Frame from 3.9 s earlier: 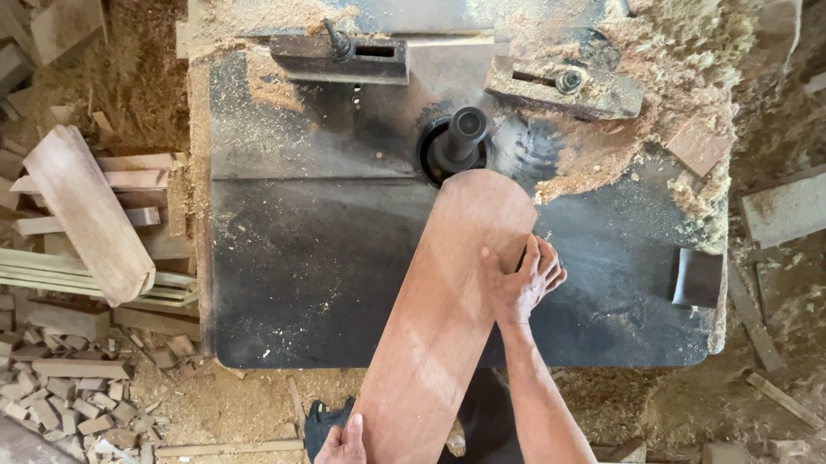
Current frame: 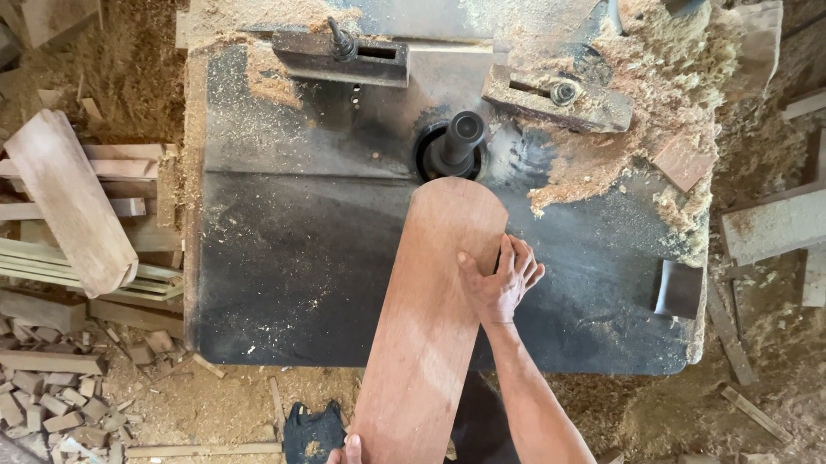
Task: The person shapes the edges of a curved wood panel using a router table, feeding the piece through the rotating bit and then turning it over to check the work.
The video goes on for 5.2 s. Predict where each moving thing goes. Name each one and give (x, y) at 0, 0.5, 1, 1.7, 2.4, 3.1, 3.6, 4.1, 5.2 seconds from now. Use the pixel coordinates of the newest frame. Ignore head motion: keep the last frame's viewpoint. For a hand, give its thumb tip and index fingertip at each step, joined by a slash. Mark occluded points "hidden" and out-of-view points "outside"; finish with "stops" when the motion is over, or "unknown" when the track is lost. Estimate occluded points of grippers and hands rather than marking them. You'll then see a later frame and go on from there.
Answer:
wood panel with rounded end: (425, 335) (423, 334) (384, 369) outside outside outside outside outside outside
right hand: (461, 256)/(502, 238) (456, 254)/(499, 233) (446, 291)/(463, 278) outside/(689, 430) outside outside outside outside outside

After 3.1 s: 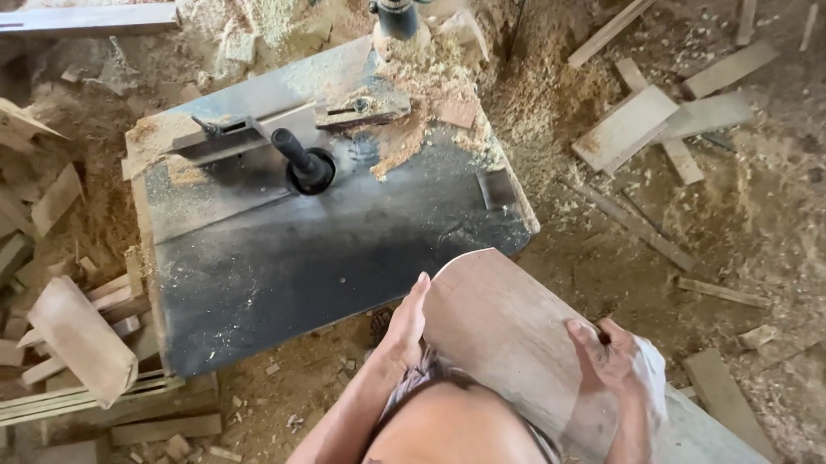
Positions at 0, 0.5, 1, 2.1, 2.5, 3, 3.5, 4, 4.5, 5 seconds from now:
wood panel with rounded end: (568, 376) (568, 401) (563, 397) (563, 394) (561, 392) (563, 391) (549, 380) (534, 375) (555, 376) (556, 371)
left hand: (426, 274)/(428, 285) (444, 349)/(420, 301) (342, 310)/(329, 306) (419, 313)/(438, 316) (413, 291)/(406, 321) (438, 354)/(441, 317) (448, 353)/(440, 320) (454, 343)/(446, 315) (443, 330)/(447, 313) (451, 329)/(456, 319)
right hand: (579, 327)/(605, 352) (563, 336)/(586, 358) (567, 345)/(584, 367) (571, 342)/(585, 334) (564, 344)/(576, 328) (572, 346)/(583, 332) (560, 335)/(569, 355) (546, 325)/(548, 342) (576, 337)/(590, 360) (599, 347)/(623, 353)

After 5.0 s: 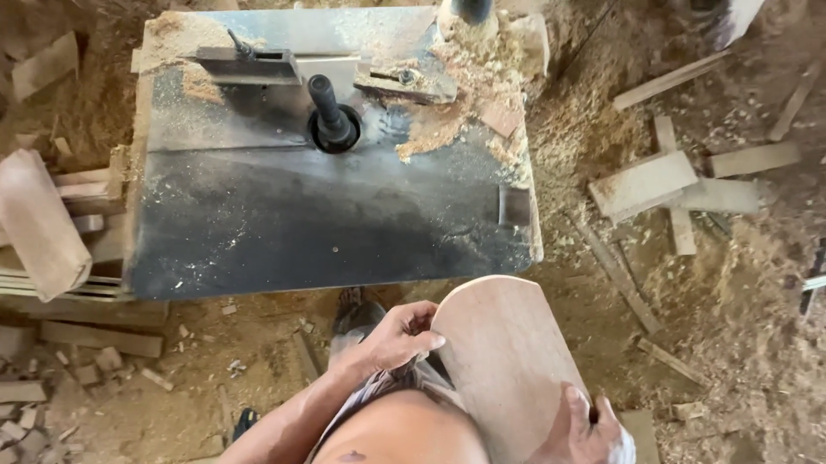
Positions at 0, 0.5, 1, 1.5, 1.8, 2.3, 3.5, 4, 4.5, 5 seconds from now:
wood panel with rounded end: (527, 406) (481, 293) (367, 277) (339, 280) (325, 286) (318, 259) (303, 242) stops
left hand: (442, 338)/(448, 329) (442, 296)/(449, 285) (310, 293)/(305, 314) (285, 295)/(278, 318) (248, 337)/(239, 364) (232, 316)/(223, 344) (224, 309)/(215, 332) (224, 308)/(214, 334) (223, 311)/(213, 337) (221, 305)/(210, 321)
right hand: (569, 393)/(587, 404) (531, 283)/(520, 294) (406, 268)/(410, 283) (401, 234)/(429, 229) (390, 232)/(422, 227) (368, 206)/(404, 205) (344, 183)/(384, 184) stops

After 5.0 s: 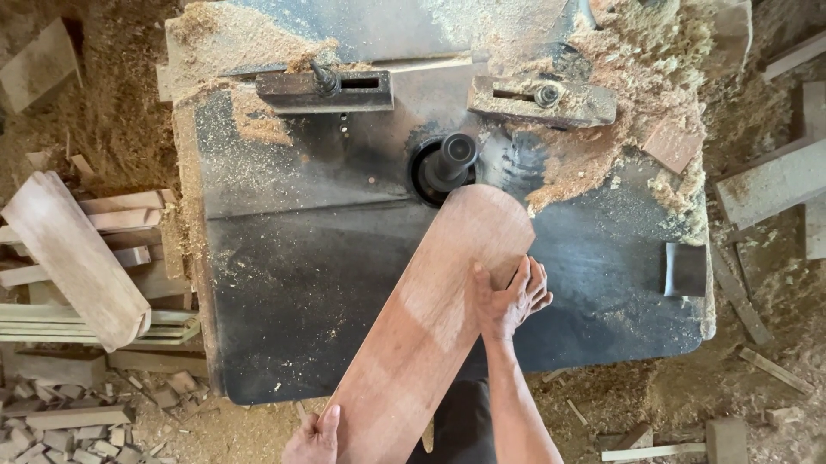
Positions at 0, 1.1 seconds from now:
left hand: (333, 406)/(315, 409) (341, 415)/(338, 444)

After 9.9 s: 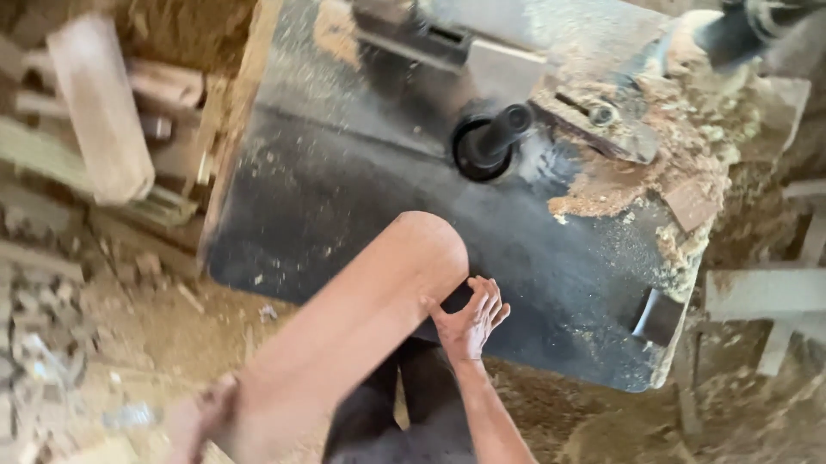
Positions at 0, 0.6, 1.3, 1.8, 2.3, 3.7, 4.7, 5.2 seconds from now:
wood panel with rounded end: (339, 339) (318, 317) (330, 312) (367, 326) (418, 316) (422, 288) stops
left hand: (222, 367)/(210, 391) (211, 298)/(179, 308) (211, 293)/(189, 304) (254, 326)/(230, 348) (326, 343)/(311, 357) (329, 317)/(306, 337) stops
right hand: (425, 297)/(475, 280) (439, 324)/(477, 301) (451, 291)/(477, 285) (483, 301)/(515, 308) (492, 293)/(525, 299) (488, 255)/(525, 265) (483, 250)/(524, 262) (483, 250)/(522, 261)

